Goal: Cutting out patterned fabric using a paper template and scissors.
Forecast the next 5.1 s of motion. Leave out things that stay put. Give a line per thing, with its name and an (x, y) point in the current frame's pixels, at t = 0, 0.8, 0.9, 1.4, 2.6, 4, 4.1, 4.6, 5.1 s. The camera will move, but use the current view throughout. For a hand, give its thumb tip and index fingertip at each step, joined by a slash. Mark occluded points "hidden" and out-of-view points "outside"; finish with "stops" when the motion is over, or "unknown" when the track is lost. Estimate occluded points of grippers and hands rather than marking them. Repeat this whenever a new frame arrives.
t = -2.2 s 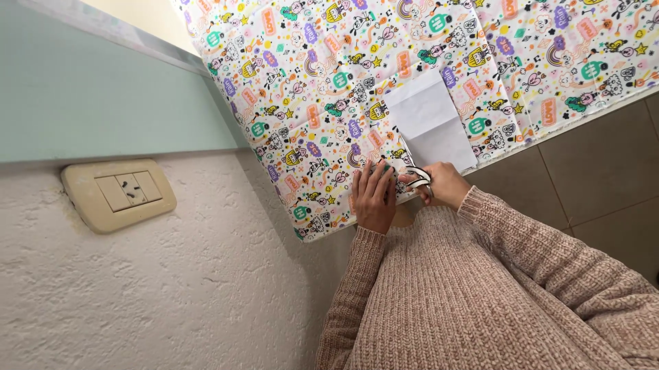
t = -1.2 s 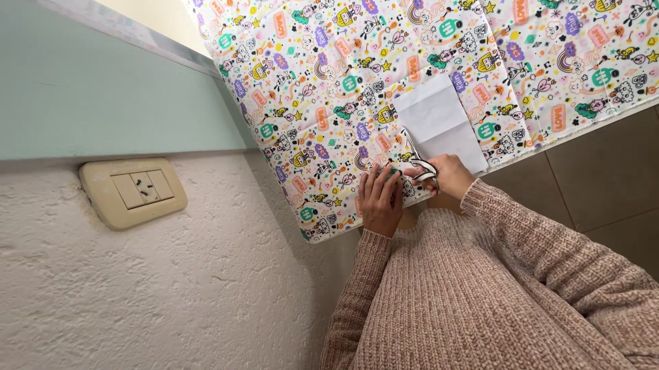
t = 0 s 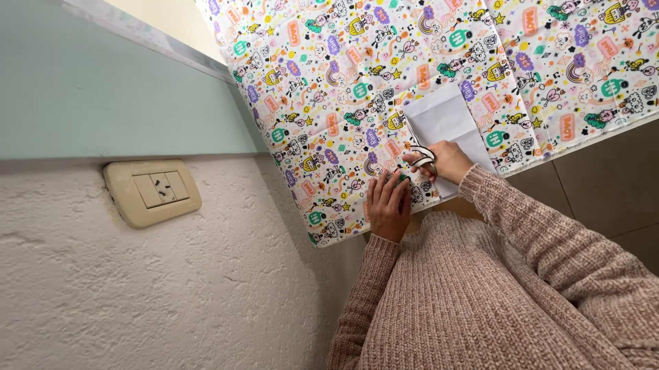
metal scissors: (420, 147) (418, 138) (419, 137) (487, 165) (446, 149) (449, 148) (449, 148) (449, 148) (470, 149)
white paper template: (449, 134) (449, 134) (449, 134) (456, 137) (419, 165) stops
left hand: (408, 190)/(404, 180) (410, 191)/(408, 181) (411, 192)/(409, 182) (430, 132)/(413, 104) (398, 164)/(374, 147) (417, 188)/(405, 169) stops
right hand: (415, 161)/(406, 159) (415, 154)/(405, 151) (418, 155)/(406, 150) (480, 183)/(477, 194) (436, 166)/(448, 152) (441, 166)/(451, 152) (441, 166)/(451, 152) (443, 166)/(453, 152) (456, 162)/(466, 156)

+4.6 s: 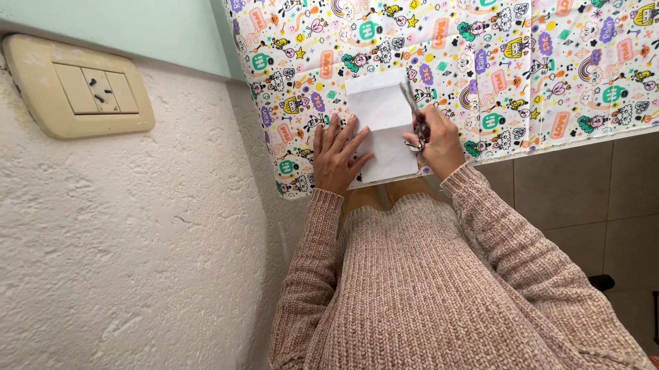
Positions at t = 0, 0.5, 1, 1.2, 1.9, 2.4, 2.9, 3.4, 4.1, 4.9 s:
metal scissors: (416, 115) (438, 121) (432, 109) (413, 119) (399, 219) (394, 217) (380, 214) (380, 214) (377, 204) (376, 193)
left hand: (373, 155)/(365, 128) (375, 156)/(367, 129) (375, 156)/(369, 128) (374, 156)/(368, 129) (329, 183)/(326, 178) (355, 204)/(354, 191) (366, 210)/(364, 194) (366, 210)/(361, 191) (365, 211)/(363, 192) (362, 210)/(366, 196)
right hand: (405, 134)/(419, 121) (419, 133)/(431, 128) (413, 123)/(424, 119) (399, 133)/(406, 128) (398, 226)/(398, 229) (385, 232)/(387, 231) (371, 225)/(375, 226) (366, 228)/(375, 230) (363, 217)/(369, 219) (362, 204)/(367, 209)

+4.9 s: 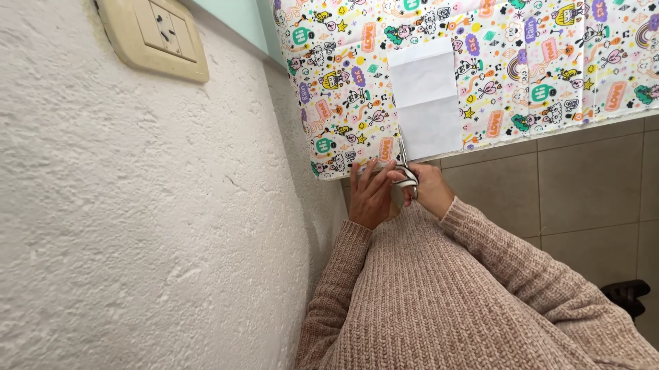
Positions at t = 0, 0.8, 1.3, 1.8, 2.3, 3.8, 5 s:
metal scissors: (406, 165) (406, 161) (404, 152) (402, 145) (402, 138) (397, 110) (396, 97)
right hand: (392, 176)/(395, 183) (391, 169)/(394, 178) (389, 163)/(394, 172) (388, 153)/(391, 164) (389, 145)/(388, 153) (381, 119)/(387, 131) (380, 108)/(386, 117)

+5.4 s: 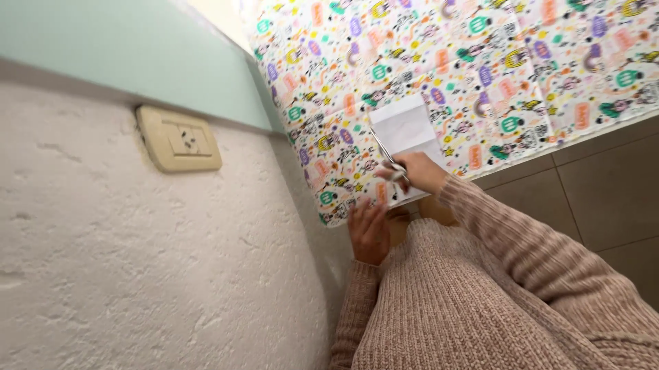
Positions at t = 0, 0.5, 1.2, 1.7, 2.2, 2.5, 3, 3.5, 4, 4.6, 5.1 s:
metal scissors: (389, 160) (580, 91) (553, 101) (551, 96) (536, 91) (503, 85) (420, 58) (416, 61) (413, 60) (422, 58) outside
white paper template: (408, 143) (408, 143) (408, 143) (408, 143) (408, 143) (408, 143) (408, 143) (408, 143) (408, 143) (426, 121) outside
left hand: (382, 217)/(384, 203) (392, 125)/(376, 99) (396, 98)/(386, 81) (416, 111)/(412, 93) (438, 109)/(423, 88) (440, 109)/(424, 90) (441, 117)/(420, 99) (441, 116)/(420, 99) (443, 119)/(422, 101) (451, 121)/(430, 103) (511, 117)/(493, 94)
right hand: (382, 169)/(387, 172) (552, 101)/(555, 95) (541, 120)/(543, 112) (542, 114)/(539, 109) (526, 112)/(520, 106) (497, 104)/(495, 99) (428, 75)/(427, 52) (442, 67)/(430, 60) (439, 65)/(430, 59) (442, 68)/(435, 57) outside

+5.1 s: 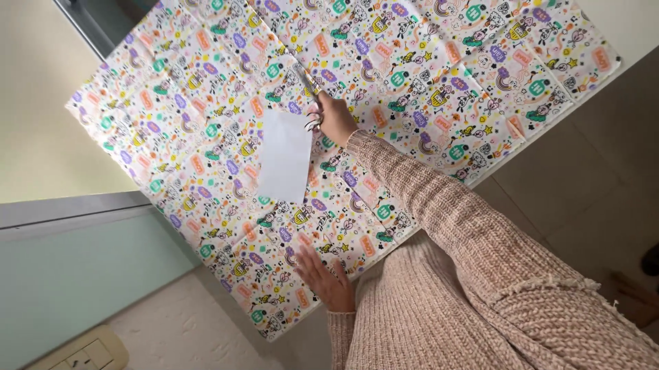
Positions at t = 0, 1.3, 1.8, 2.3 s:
metal scissors: (313, 95) outside outside outside
white paper template: (285, 156) (530, 18) (530, 18) hidden
left hand: (335, 257)/(309, 248) outside outside outside
right hand: (309, 113)/(316, 107) outside outside outside

